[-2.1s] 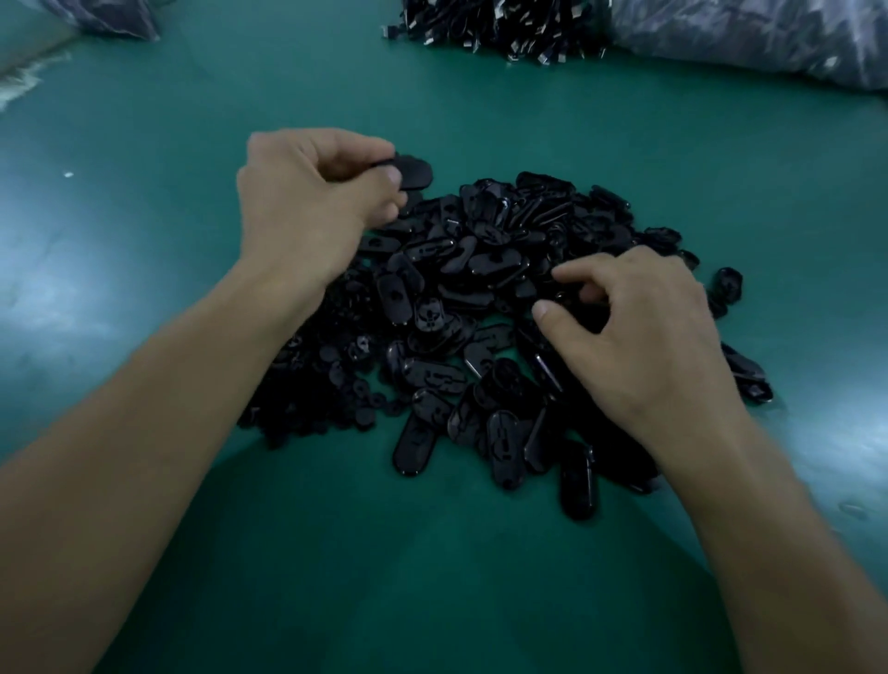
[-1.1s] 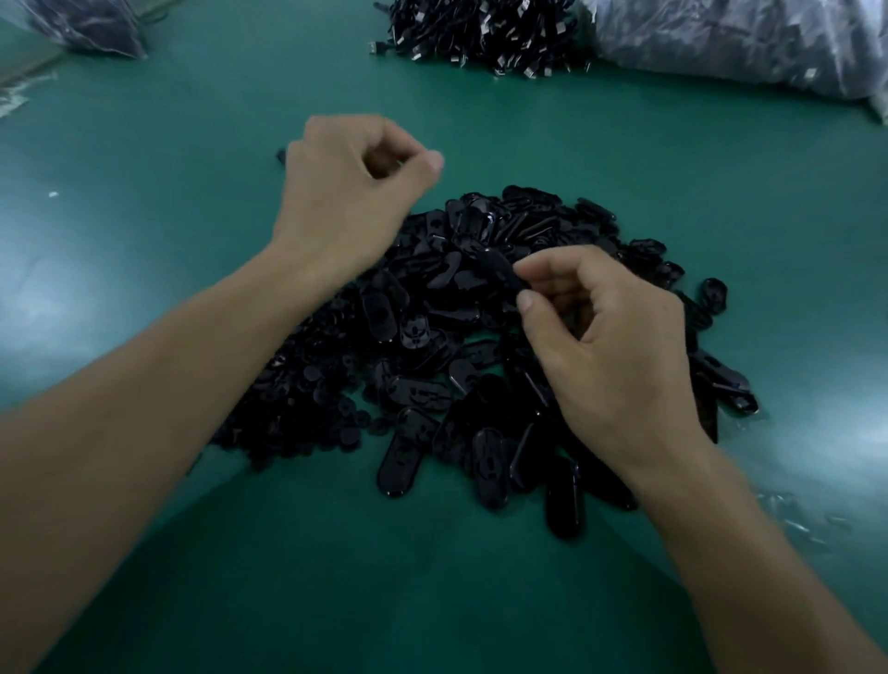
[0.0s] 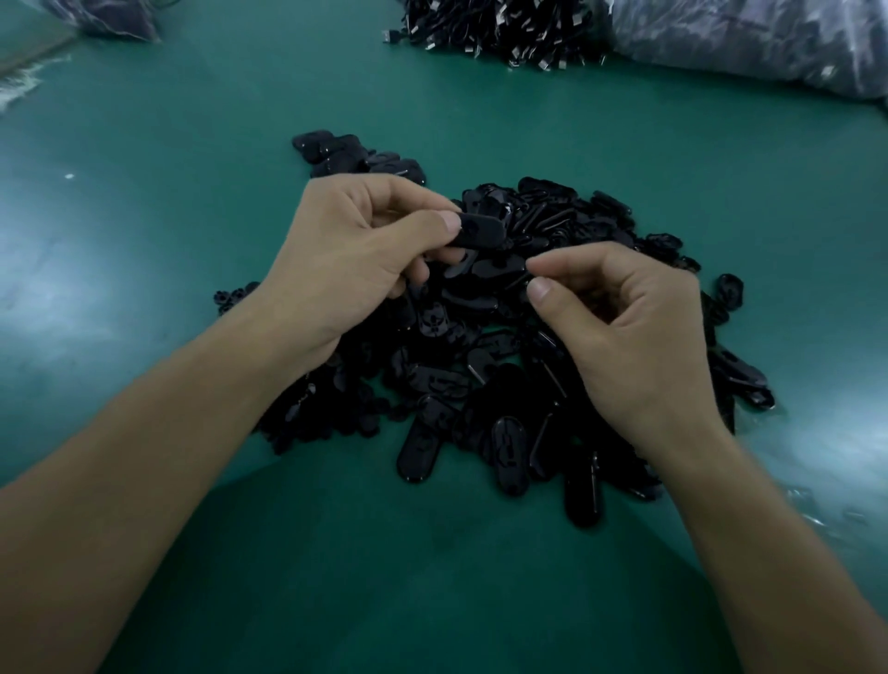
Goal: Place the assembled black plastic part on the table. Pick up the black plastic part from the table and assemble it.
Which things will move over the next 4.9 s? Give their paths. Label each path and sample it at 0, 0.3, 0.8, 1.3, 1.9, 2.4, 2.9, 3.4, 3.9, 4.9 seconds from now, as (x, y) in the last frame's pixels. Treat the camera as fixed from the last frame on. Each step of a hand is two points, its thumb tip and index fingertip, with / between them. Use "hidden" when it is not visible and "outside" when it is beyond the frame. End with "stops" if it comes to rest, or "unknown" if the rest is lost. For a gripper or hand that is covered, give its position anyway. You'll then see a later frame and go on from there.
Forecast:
black oval plastic shell: (473, 231) (472, 219) (444, 202) (435, 194) (419, 194) (429, 198) (461, 234) (488, 237) (509, 254) (513, 283)
small round black button: hidden hidden hidden hidden hidden (467, 264) (543, 250) (529, 263) (528, 268) (517, 285)
left hand: (451, 221)/(459, 226) (448, 220)/(446, 223) (420, 189)/(424, 196) (415, 195)/(412, 194) (408, 191)/(381, 196) (443, 206)/(447, 163) (485, 237)/(460, 202) (485, 243)/(474, 235) (494, 266)/(499, 241) (509, 301)/(521, 271)
right hand: (528, 281)/(527, 264) (511, 289)/(500, 282) (352, 345)/(369, 309) (372, 330)/(382, 326) (374, 325)/(376, 325) (473, 262)/(461, 266) (538, 257)/(547, 236) (526, 267)/(523, 245) (532, 267)/(590, 248) (520, 285)/(579, 283)

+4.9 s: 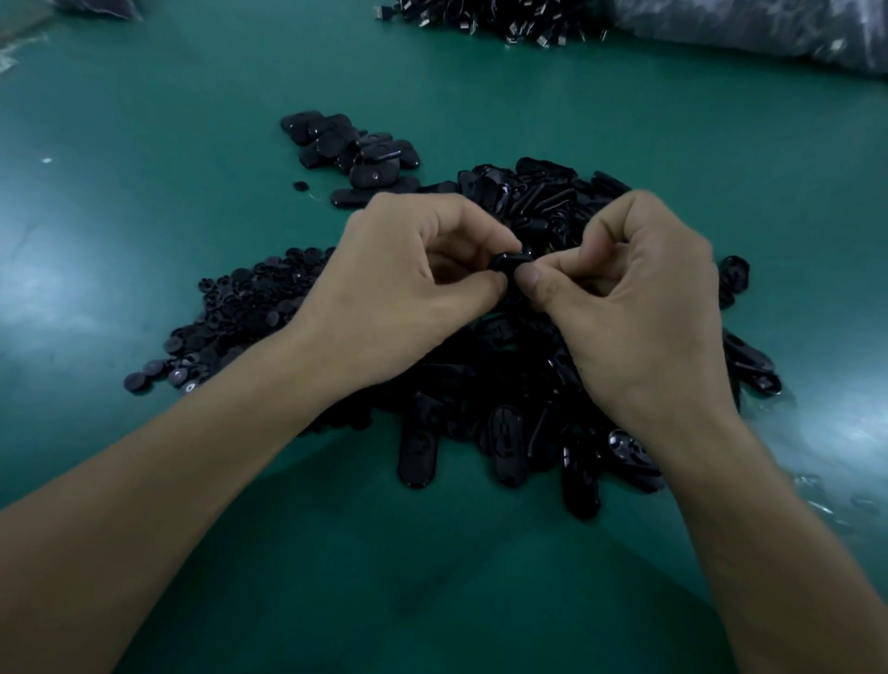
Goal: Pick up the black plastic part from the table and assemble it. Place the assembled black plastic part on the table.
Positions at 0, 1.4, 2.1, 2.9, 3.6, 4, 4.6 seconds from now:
black oval plastic shell: (512, 265) (508, 249) (508, 253) (500, 256) (403, 87) (352, 132) hidden
left hand: (508, 285)/(520, 253) (502, 260)/(515, 240) (510, 267)/(497, 245) (499, 264)/(484, 250) (400, 83)/(396, 74) (368, 134)/(349, 135) (395, 119)/(389, 141)
right hand: (519, 268)/(581, 264) (516, 257)/(520, 231) (511, 264)/(518, 248) (511, 265)/(507, 241) (525, 288)/(547, 247) (524, 295)/(537, 269) (538, 282)/(543, 247)

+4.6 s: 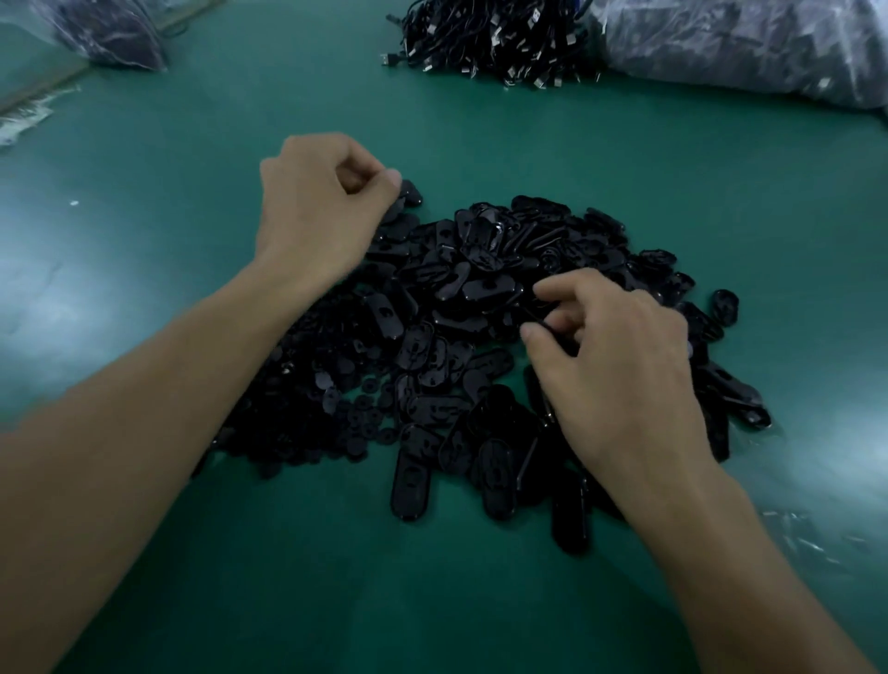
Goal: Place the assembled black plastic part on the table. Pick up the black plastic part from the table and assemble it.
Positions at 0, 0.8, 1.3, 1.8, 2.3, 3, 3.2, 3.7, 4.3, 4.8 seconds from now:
black oval plastic shell: hidden (479, 292) (483, 296) (443, 247) (403, 216) (419, 221) (459, 254) (479, 273) (478, 277) (481, 283)
small round black button: hidden hidden hidden hidden hidden (460, 268) (539, 270) (525, 282) (518, 286) (524, 277)
left hand: (394, 166)/(388, 186) (483, 268)/(478, 303) (466, 252)/(484, 285) (430, 248)/(428, 249) (391, 211)/(397, 198) (408, 215)/(411, 199) (442, 244)/(451, 233) (477, 277)/(476, 249) (474, 280)/(475, 255) (476, 286)/(479, 262)
right hand: (527, 318)/(532, 285) (486, 318)/(498, 282) (509, 298)/(520, 285) (493, 314)/(490, 296) (350, 336)/(371, 309) (458, 275)/(455, 297) (544, 267)/(540, 268) (527, 289)/(527, 276) (511, 295)/(522, 276) (530, 279)/(528, 266)

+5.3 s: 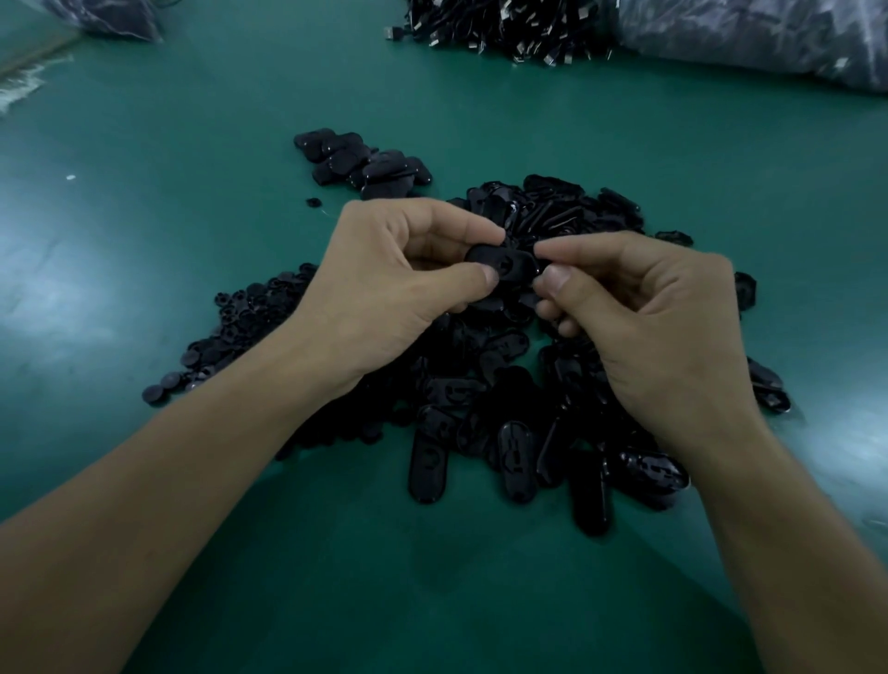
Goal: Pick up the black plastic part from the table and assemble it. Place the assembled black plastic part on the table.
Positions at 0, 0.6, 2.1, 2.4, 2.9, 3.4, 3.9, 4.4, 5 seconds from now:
black oval plastic shell: (502, 264) (514, 272) (513, 284) (511, 288) (515, 290) (512, 292) (517, 289) (510, 288) (418, 178)
small round black button: (538, 265) (526, 280) hidden hidden hidden hidden hidden hidden hidden
left hand: (494, 281)/(501, 244) (512, 303)/(519, 256) (510, 288)/(510, 264) (518, 294)/(519, 264) (512, 296)/(498, 264) (514, 300)/(503, 276) (512, 298)/(508, 273) (511, 290)/(500, 268) (402, 182)/(398, 179)
right hand: (539, 268)/(532, 245) (522, 281)/(549, 272) (522, 288)/(516, 275) (511, 294)/(518, 296) (513, 296)/(517, 296) (513, 299)/(518, 306) (522, 294)/(524, 303) (517, 297)/(510, 283) (541, 287)/(537, 277)

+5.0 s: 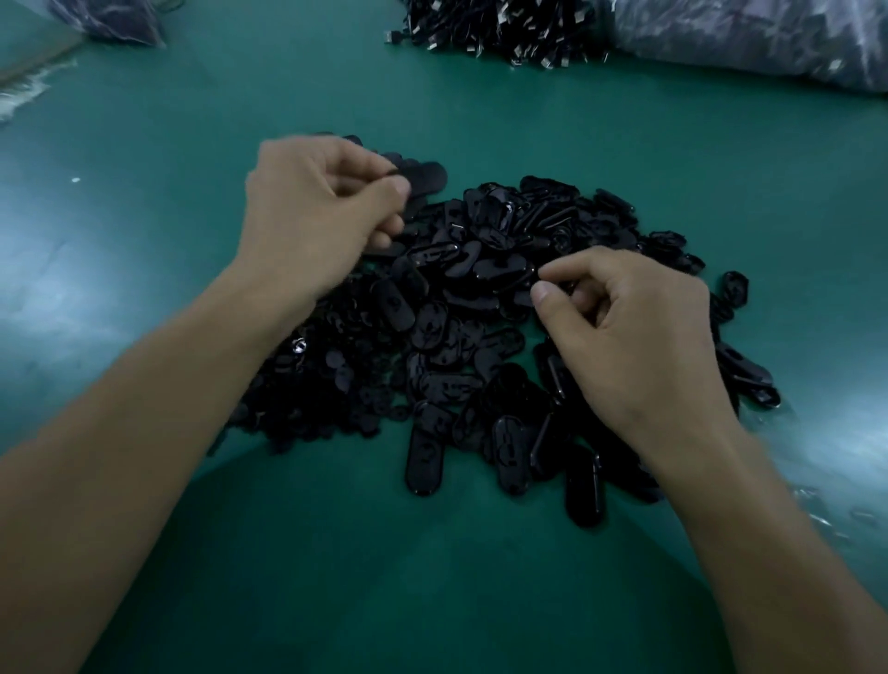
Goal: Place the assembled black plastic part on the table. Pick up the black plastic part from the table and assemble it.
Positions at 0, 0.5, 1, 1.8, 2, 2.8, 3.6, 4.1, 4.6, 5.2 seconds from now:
black oval plastic shell: (415, 179) (336, 164) (353, 171) stops
black oval plastic shell: hidden hidden hidden hidden (501, 319) (496, 254) (481, 232) (413, 196) (393, 176) (468, 239)
left hand: (399, 183)/(396, 180) (341, 155)/(339, 174) (359, 165)/(363, 179) (519, 306)/(502, 300) (515, 330)/(512, 314) (504, 265)/(502, 232) (454, 215)/(461, 227) (412, 191)/(405, 177) (402, 181)/(405, 156) (476, 246)/(478, 223)
right hand: (536, 285)/(532, 276) (508, 316)/(523, 277) (504, 314)/(520, 291) (511, 295)/(520, 304) (512, 294)/(525, 309) (556, 277)/(559, 251) (523, 281)/(522, 272) (376, 337)/(378, 312) (368, 318)/(368, 323) (517, 273)/(520, 263)

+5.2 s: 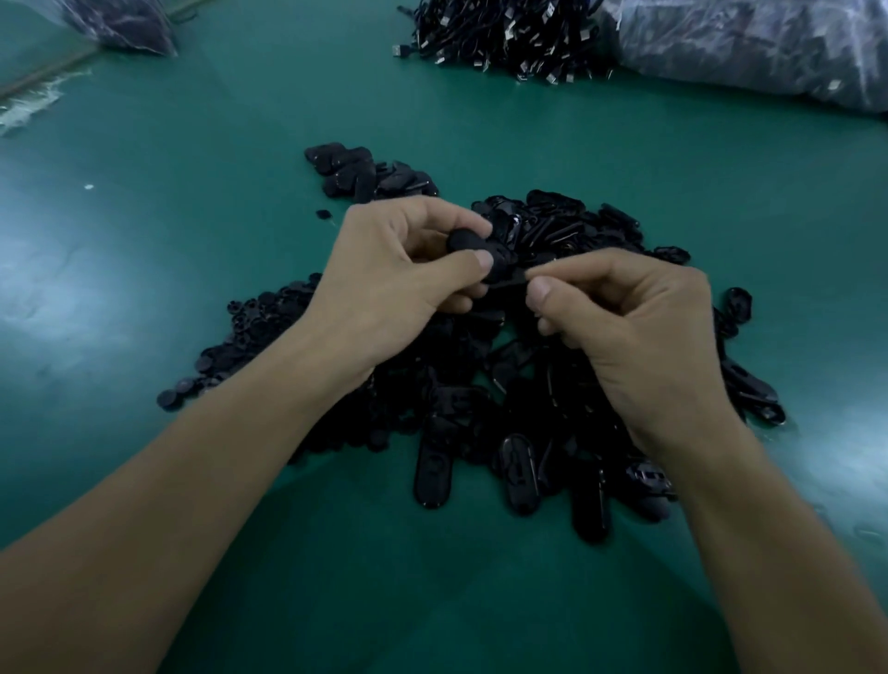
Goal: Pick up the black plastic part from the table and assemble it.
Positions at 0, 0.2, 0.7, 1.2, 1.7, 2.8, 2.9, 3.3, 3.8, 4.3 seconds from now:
black oval plastic shell: (479, 253) (489, 264) (518, 266) (525, 271) (529, 275) (512, 286) stops
small round black button: (524, 279) (543, 270) (554, 268) (555, 266) (540, 278) hidden hidden hidden hidden hidden
left hand: (486, 260)/(489, 237) (493, 269)/(497, 246) (500, 280)/(518, 245) (507, 273)/(522, 255) (514, 285)/(529, 258) (514, 294)/(527, 273) (518, 300)/(528, 277) (516, 298)/(517, 263) (524, 308)/(513, 266) (520, 307)/(516, 274)
right hand: (527, 288)/(530, 278) (538, 282)/(547, 268) (554, 273)/(559, 265) (547, 269)/(566, 256) (532, 280)/(575, 261) (531, 282)/(542, 278) (532, 280)/(536, 253) (526, 291)/(532, 277) (516, 300)/(529, 297) (513, 303)/(515, 285)

